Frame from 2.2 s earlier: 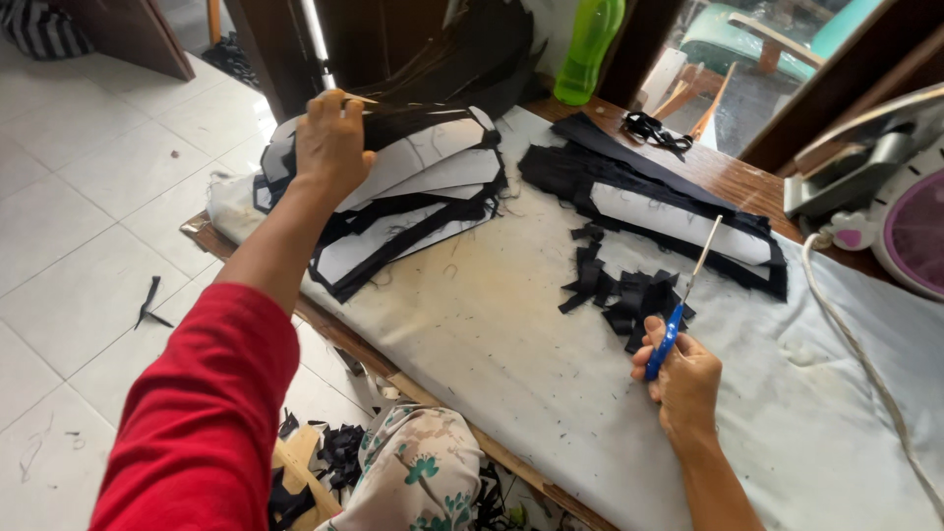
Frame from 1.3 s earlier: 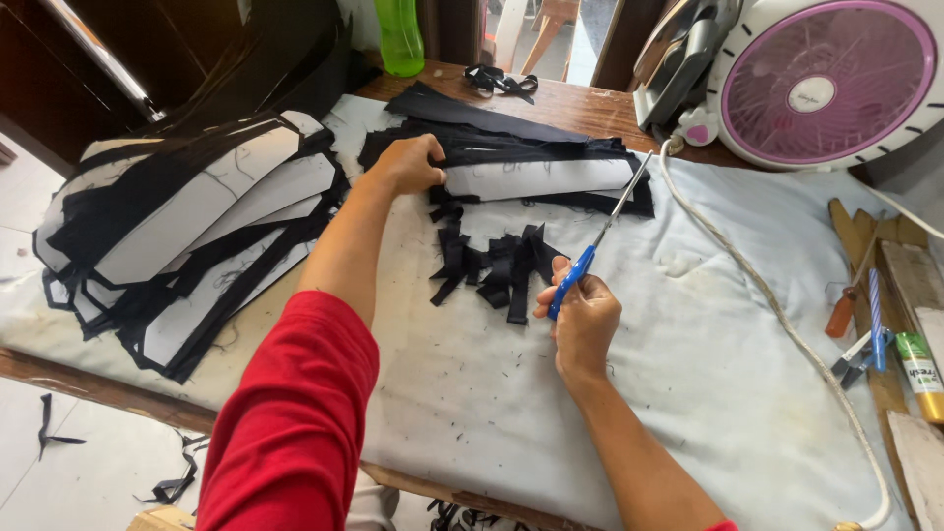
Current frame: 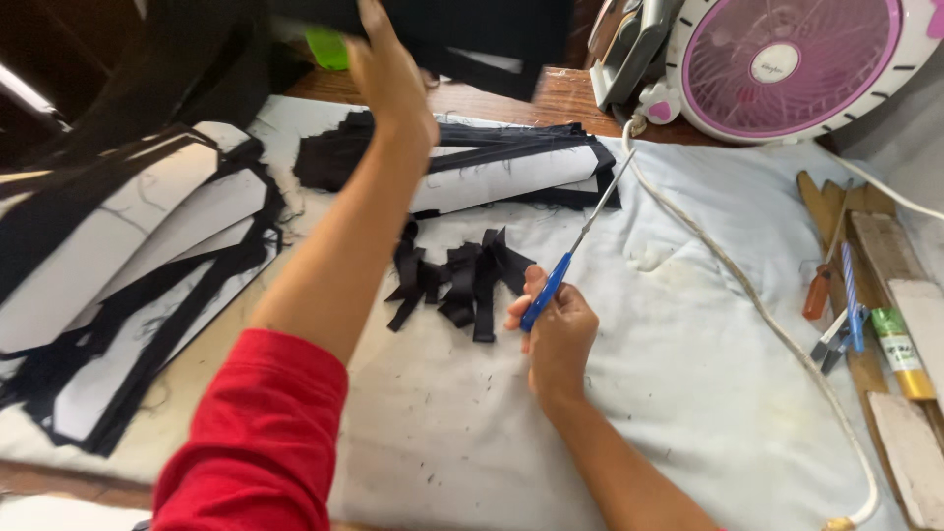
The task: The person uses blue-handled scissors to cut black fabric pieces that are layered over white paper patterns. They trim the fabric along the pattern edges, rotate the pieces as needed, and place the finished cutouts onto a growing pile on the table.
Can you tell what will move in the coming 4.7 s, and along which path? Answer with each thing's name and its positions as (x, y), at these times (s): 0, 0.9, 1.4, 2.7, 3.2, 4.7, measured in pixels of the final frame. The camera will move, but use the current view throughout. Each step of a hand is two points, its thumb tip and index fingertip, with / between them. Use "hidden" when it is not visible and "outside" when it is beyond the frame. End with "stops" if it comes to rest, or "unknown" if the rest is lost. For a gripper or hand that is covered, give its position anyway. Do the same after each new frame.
blue-handled scissors: (568, 255) (583, 256) (565, 261) (444, 342) (446, 337) (440, 344)
black fabric strip with white pattern: (457, 37) (485, 145) (244, 240) (326, 309) stops
left hand: outside/(382, 14) (491, 161)/(491, 151) (143, 219)/(175, 212) (354, 273)/(446, 283) (359, 282)/(451, 293) (356, 276)/(443, 288)
right hand: (533, 271)/(528, 291) (551, 263)/(539, 287) (534, 269)/(522, 303) (452, 383)/(417, 398) (447, 377)/(411, 392) (422, 380)/(418, 410)

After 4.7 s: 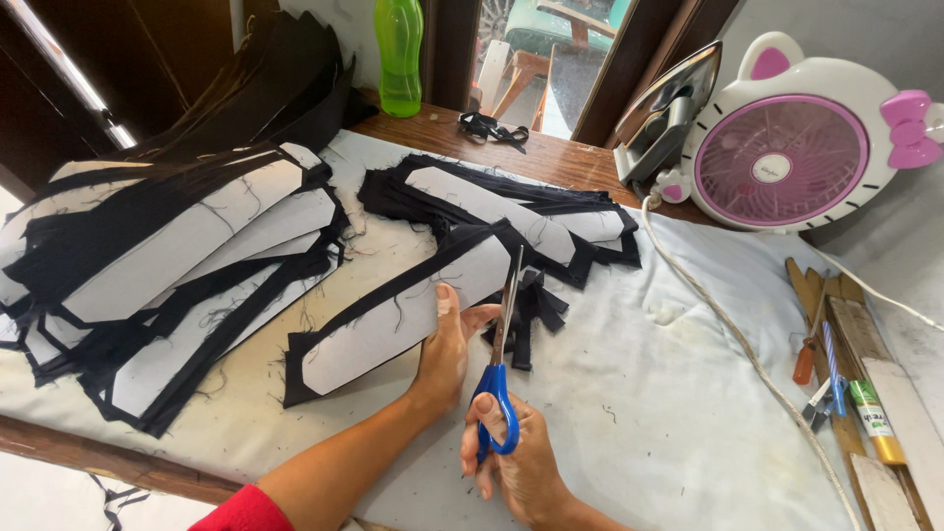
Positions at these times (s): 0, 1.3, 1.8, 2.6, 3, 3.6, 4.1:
blue-handled scissors: (497, 361) (495, 359) (494, 360) (506, 353) (505, 355) (507, 359) (478, 371)
black fabric strip with white pattern: (406, 314) (374, 290) (374, 288) (378, 298) (381, 299) (379, 295) (319, 256)
left hand: (439, 289)/(503, 312) (457, 297)/(443, 304) (452, 300)/(439, 310) (463, 317)/(430, 325) (464, 319)/(432, 326) (464, 314)/(435, 327) (413, 257)/(416, 268)
right hand: (480, 391)/(469, 420) (494, 392)/(476, 421) (485, 396)/(479, 425) (509, 385)/(479, 411) (503, 383)/(484, 415) (491, 391)/(490, 420) (482, 403)/(478, 438)

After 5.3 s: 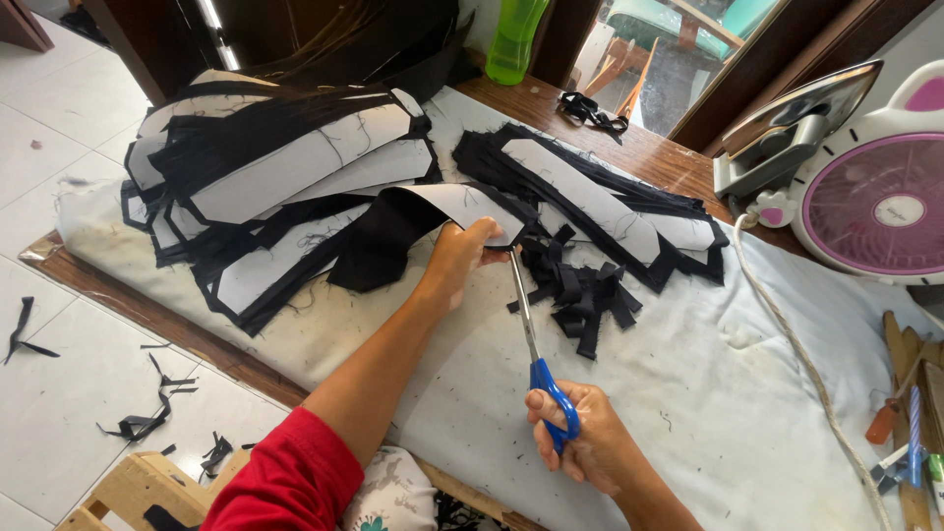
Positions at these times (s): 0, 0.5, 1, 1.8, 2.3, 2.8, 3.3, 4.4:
blue-handled scissors: (535, 358) (574, 337) (659, 325) (658, 320) (603, 330) (563, 331) (555, 333) (548, 340)
black fabric strip with white pattern: (420, 211) (428, 216) (504, 266) (418, 223) (455, 241) (440, 215) (417, 232) (414, 254)
left hand: (495, 230)/(503, 238) (511, 239)/(525, 256) (568, 347)/(557, 327) (346, 201)/(376, 207) (524, 234)/(525, 249) (495, 211)/(515, 221) (508, 224)/(518, 222) (504, 227)/(514, 222)
right hand: (526, 392)/(532, 419) (559, 364)/(550, 391) (637, 323)/(619, 348) (632, 317)/(616, 348) (594, 347)/(561, 367) (559, 366)/(547, 389) (559, 365)/(541, 391) (540, 367)/(539, 395)

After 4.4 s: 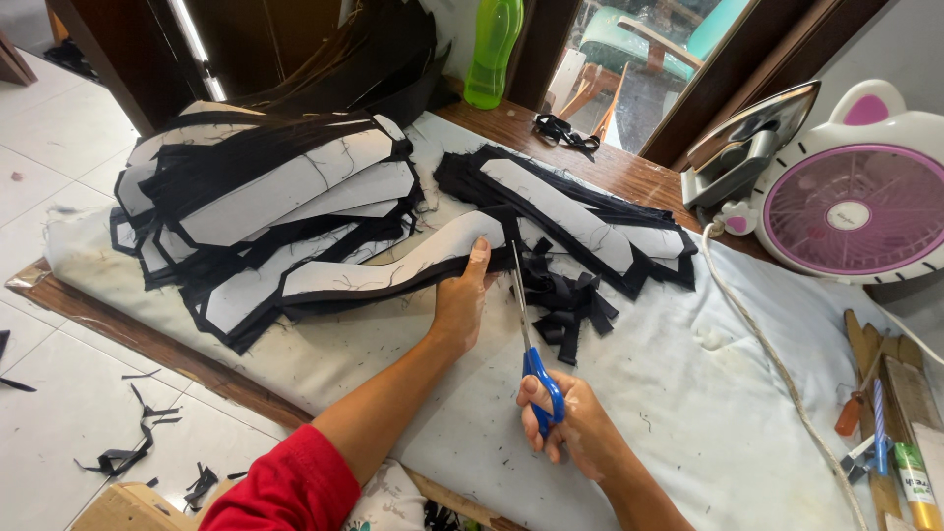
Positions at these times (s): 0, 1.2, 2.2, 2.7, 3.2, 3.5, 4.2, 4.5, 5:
blue-handled scissors: (529, 350) (540, 343) (540, 347) (543, 347) (544, 348) (541, 357) (552, 347) stops
black fabric strip with white pattern: (398, 271) (409, 278) (410, 281) (410, 281) (408, 275) (403, 275) (419, 272) stops
left hand: (484, 243)/(493, 238) (503, 259)/(514, 255) (504, 259)/(515, 259) (510, 263)/(517, 278) (496, 270)/(507, 226) (485, 267)/(495, 222) (505, 287)/(522, 235) stops
right hand: (523, 375)/(523, 403) (535, 370)/(530, 400) (527, 378)/(532, 406) (529, 378)/(535, 407) (544, 375)/(537, 406) (548, 385)/(542, 415) (555, 376)/(552, 408) (554, 378)/(555, 408) (548, 382)/(555, 409)

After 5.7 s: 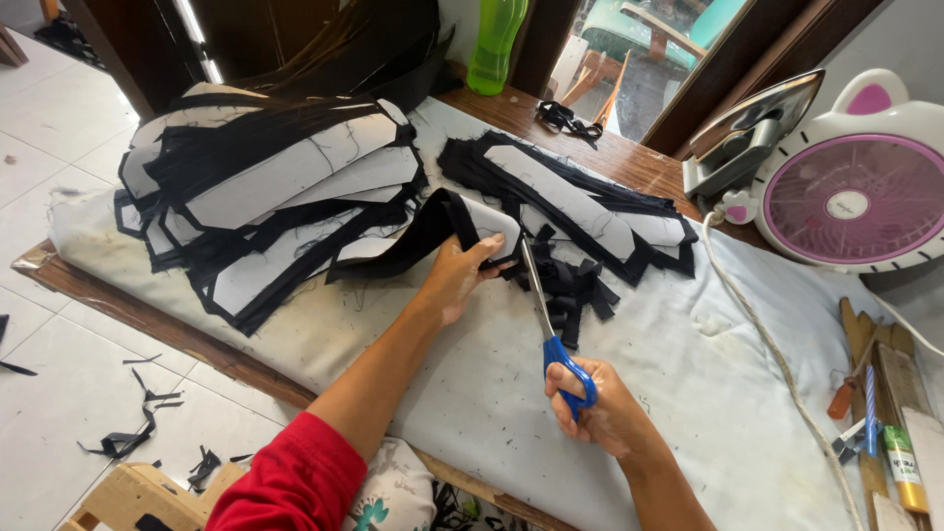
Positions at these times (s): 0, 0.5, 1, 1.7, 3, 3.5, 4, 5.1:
blue-handled scissors: (550, 336) (556, 327) (552, 332) (550, 334) (543, 340) (557, 327) (563, 319) (684, 305)
black fabric strip with white pattern: (425, 229) (438, 250) (436, 249) (434, 248) (416, 200) (159, 61) (267, 123) (250, 126)
black fabric strip with white pattern: (562, 199) (562, 199) (562, 199) (562, 199) (562, 199) (562, 199) (562, 199) (542, 187)
left hand: (500, 238)/(502, 229) (526, 262)/(528, 249) (518, 268)/(530, 233) (511, 263)/(527, 232) (496, 237)/(495, 239) (158, 80)/(161, 71) (368, 112)/(381, 130) (511, 161)/(524, 168)
right hand: (548, 366)/(550, 394) (557, 353)/(549, 385) (549, 359)/(549, 389) (543, 364)/(548, 388) (541, 372)/(550, 397) (556, 352)/(556, 383) (561, 341)/(559, 373) (654, 302)/(639, 324)

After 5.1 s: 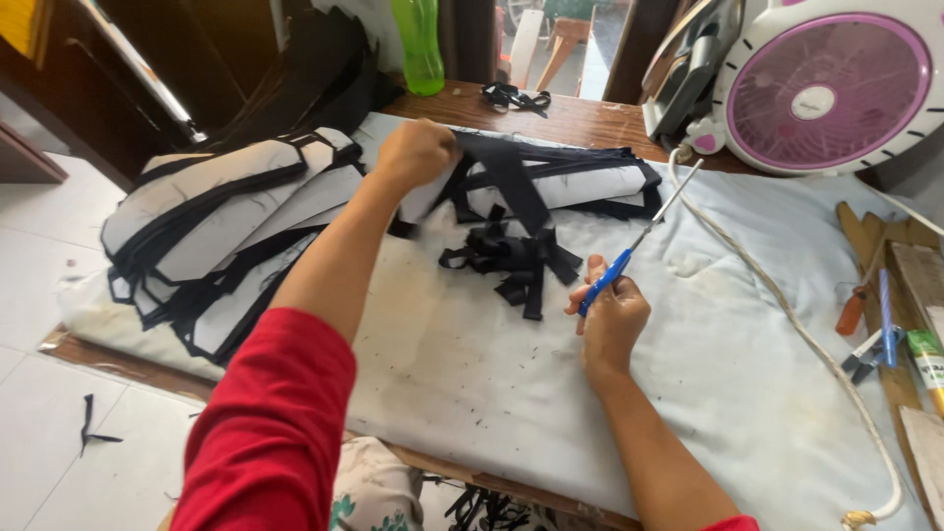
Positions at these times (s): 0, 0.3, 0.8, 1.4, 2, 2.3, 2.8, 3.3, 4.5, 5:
blue-handled scissors: (625, 255) (572, 263) (503, 294) (468, 330) (484, 321) (478, 323) (478, 324) (480, 327) (480, 320) (484, 314)
black fabric strip with white pattern: (472, 174) (350, 189) (381, 235) (364, 273) (383, 297) (387, 302) (391, 308) (393, 307) (366, 282) (376, 291)
left hand: (437, 157)/(454, 160) (354, 183)/(356, 191) (447, 224)/(452, 238) (406, 234)/(431, 224) (451, 253)/(462, 294) (446, 254)/(453, 246) (461, 257)/(476, 267) (460, 255)/(476, 273) (438, 256)/(429, 273) (454, 263)/(453, 282)
right hand: (595, 259)/(588, 285) (548, 276)/(545, 298) (489, 328)/(493, 340) (472, 354)/(460, 391) (485, 348)/(465, 378) (477, 353)/(460, 383) (477, 352)/(461, 383) (470, 356)/(466, 385) (490, 342)/(478, 384) (490, 339)/(479, 375)

